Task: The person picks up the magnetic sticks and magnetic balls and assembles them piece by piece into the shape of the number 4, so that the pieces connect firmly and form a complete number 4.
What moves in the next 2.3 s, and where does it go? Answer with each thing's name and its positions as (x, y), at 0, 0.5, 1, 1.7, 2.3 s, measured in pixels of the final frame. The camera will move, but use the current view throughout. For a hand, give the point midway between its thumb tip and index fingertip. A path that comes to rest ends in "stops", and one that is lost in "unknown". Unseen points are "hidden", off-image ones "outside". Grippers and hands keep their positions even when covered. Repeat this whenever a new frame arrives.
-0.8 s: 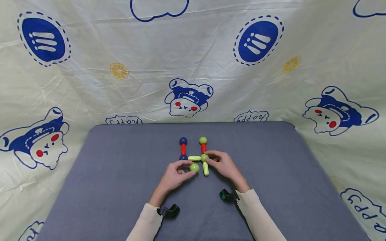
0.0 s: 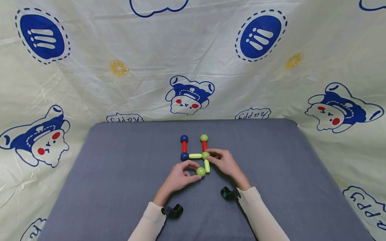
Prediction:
light green magnetic ball: (201, 172) (204, 176) (206, 177) stops
left hand: (207, 171) (210, 175) (212, 176) stops

